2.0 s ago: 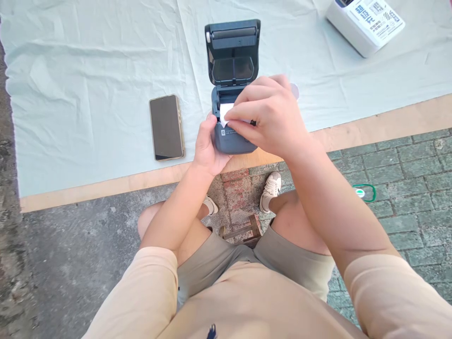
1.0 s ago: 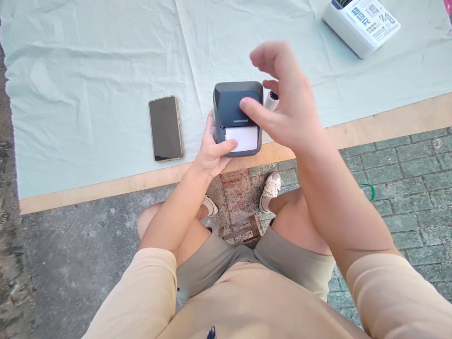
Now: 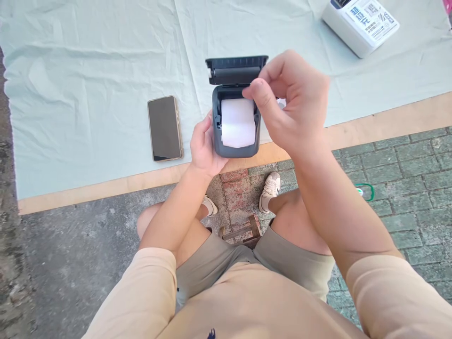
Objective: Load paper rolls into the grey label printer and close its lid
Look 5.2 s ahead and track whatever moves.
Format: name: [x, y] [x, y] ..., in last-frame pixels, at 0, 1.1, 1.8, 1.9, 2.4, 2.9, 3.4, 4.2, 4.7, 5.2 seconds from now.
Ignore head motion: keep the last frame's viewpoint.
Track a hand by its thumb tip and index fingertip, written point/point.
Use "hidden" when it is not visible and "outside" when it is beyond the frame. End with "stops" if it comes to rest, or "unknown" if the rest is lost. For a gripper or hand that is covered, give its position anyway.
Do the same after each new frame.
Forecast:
paper roll with narrow core: [237, 117] [335, 68] [324, 77] [322, 79] [314, 86] stops
paper roll with wide black core: [269, 102] [269, 102] [269, 102] [276, 94] [243, 102] [244, 102] [228, 117] [237, 141] [233, 128] [249, 123]
left hand: [206, 107]/[229, 106] [212, 106]/[229, 112] [212, 109]/[226, 110] [213, 109]/[226, 110] [219, 112]/[227, 107] [223, 113]/[227, 108] [214, 106]/[229, 112] [209, 107]/[229, 110] [201, 100]/[228, 110] [234, 121]/[236, 114]
right hand: [253, 79]/[260, 101] [291, 79]/[287, 80] [269, 108]/[278, 80] [271, 105]/[281, 71] [252, 118]/[245, 94] [256, 111]/[235, 99] [223, 128]/[226, 136] [228, 118]/[240, 82] [242, 99]/[266, 92] [251, 124]/[242, 107]

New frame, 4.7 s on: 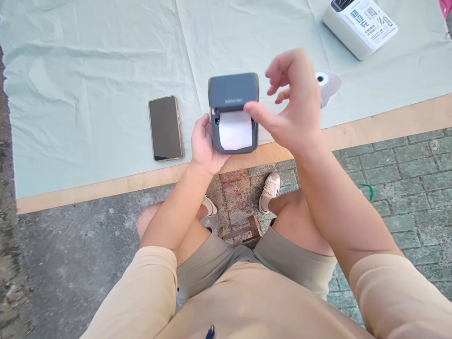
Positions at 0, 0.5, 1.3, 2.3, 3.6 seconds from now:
grey label printer: [234, 118] [243, 124] [238, 119] [240, 119] [243, 121]
paper roll with narrow core: [322, 84] [322, 84] [322, 84] [350, 42] [244, 137]
paper roll with wide black core: [235, 128] [251, 123] [288, 91] [283, 102] [283, 102]
left hand: [203, 100]/[230, 110] [236, 121]/[237, 114] [222, 114]/[230, 115] [224, 114]/[232, 114] [241, 132]/[235, 115]
right hand: [245, 99]/[269, 92] [252, 124]/[244, 107] [263, 100]/[279, 87] [327, 62]/[356, 32] [272, 69]/[276, 44]

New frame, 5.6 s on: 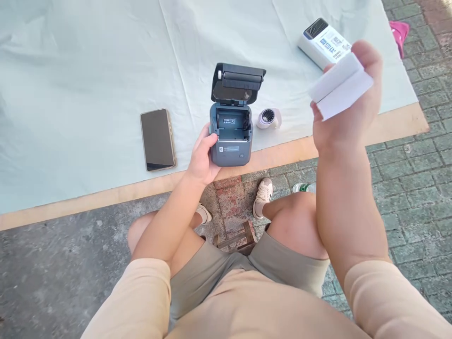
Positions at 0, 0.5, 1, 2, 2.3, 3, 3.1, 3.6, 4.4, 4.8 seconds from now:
paper roll with narrow core: [339, 82] [280, 109] [277, 108] [277, 113] stops
paper roll with wide black core: [267, 119] [267, 119] [267, 119] [261, 144] [273, 136] [238, 113] [230, 115] [224, 115] [235, 120] [218, 125]
left hand: [216, 129]/[221, 124] [214, 124]/[222, 126] [212, 121]/[221, 127] [207, 116]/[223, 126] [208, 116]/[223, 125] [206, 118]/[223, 126] [210, 121]/[221, 125] [216, 126]/[218, 121] [219, 126]/[222, 125] [216, 121]/[222, 125]
right hand: [336, 76]/[337, 50] [268, 113]/[274, 97] [276, 115]/[273, 96] [254, 149]/[252, 140] [259, 148]/[258, 129] [227, 115]/[230, 102] [220, 115]/[228, 106] [208, 116]/[226, 107] [241, 119]/[227, 119] [219, 133]/[226, 142]

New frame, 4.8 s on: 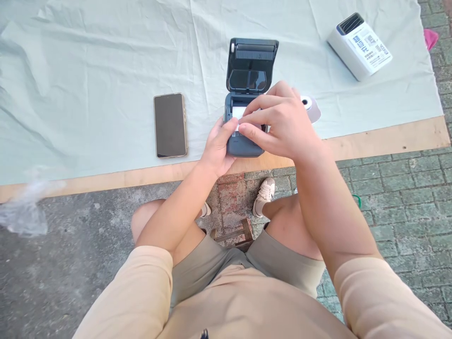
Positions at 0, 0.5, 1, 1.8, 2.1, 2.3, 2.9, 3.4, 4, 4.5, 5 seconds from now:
paper roll with narrow core: [307, 106] [307, 106] [307, 106] [307, 106] [307, 106] [307, 106] [307, 106] [306, 105] [260, 107] [245, 116] [254, 138]
paper roll with wide black core: [241, 115] [251, 127] [244, 139] [254, 123] [260, 125] [359, 53] [335, 93] [344, 97] stops
left hand: [237, 111]/[241, 116] [251, 135]/[240, 116] [217, 111]/[237, 110] [240, 120]/[237, 112] [244, 125]/[239, 114] [232, 117]/[235, 114] [234, 113]/[237, 112] [234, 115]/[237, 112] [237, 118]/[237, 111] [230, 109]/[240, 115] [250, 134]/[240, 114]
right hand: [238, 124]/[242, 134] [284, 75]/[291, 42] [246, 119]/[242, 87] [256, 117]/[244, 118] [266, 126]/[249, 114] [349, 70]/[360, 22] [321, 108]/[333, 87] [280, 110]/[298, 99] [246, 118]/[243, 99] [237, 124]/[237, 130] [274, 91]/[281, 82]

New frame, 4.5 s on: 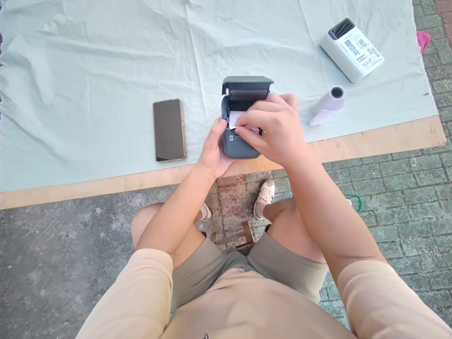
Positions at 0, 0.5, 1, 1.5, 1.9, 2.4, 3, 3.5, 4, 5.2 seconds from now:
paper roll with narrow core: [239, 120] [250, 141] [248, 144] [254, 121] [256, 129] [293, 105] [284, 113] stops
paper roll with wide black core: [331, 101] [331, 101] [331, 101] [331, 101] [331, 101] [331, 101] [331, 101] [339, 91] [259, 110] [255, 130]
left hand: [226, 113]/[236, 119] [246, 137]/[236, 117] [225, 113]/[236, 115] [224, 111]/[237, 114] [246, 129]/[241, 116] [227, 116]/[235, 116] [228, 117]/[233, 117] [230, 116]/[234, 117] [239, 122]/[236, 115] [248, 139]/[239, 117]
right hand: [233, 127]/[234, 133] [267, 95]/[275, 85] [240, 125]/[255, 95] [278, 84]/[286, 105] [258, 131]/[249, 124] [287, 96]/[295, 88] [302, 104]/[318, 91] [324, 100]/[355, 83] [254, 116]/[246, 112] [290, 91]/[312, 53]

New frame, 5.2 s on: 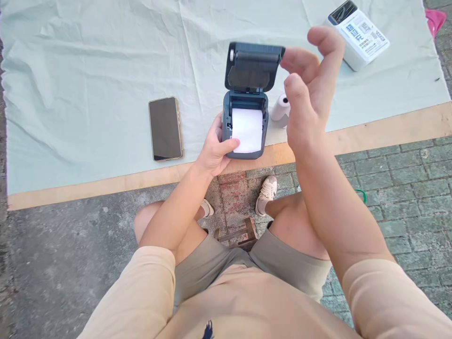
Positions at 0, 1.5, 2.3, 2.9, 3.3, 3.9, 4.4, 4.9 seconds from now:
paper roll with narrow core: [281, 107] [281, 107] [281, 107] [281, 107] [287, 99] [247, 105] [241, 113] [244, 122]
paper roll with wide black core: [247, 126] [254, 126] [350, 86] [334, 100] stops
left hand: [243, 135]/[235, 113] [239, 125]/[237, 113] [222, 109]/[233, 114] [225, 111]/[233, 113] [227, 113]/[233, 114] [233, 116]/[231, 114] [225, 111]/[231, 113] [241, 137]/[233, 113]
right hand: [285, 83]/[308, 40] [256, 124]/[243, 114] [319, 88]/[340, 73] [318, 99]/[348, 66] [275, 103]/[293, 79] [247, 113]/[233, 99] [247, 116]/[238, 121] [276, 87]/[287, 56]

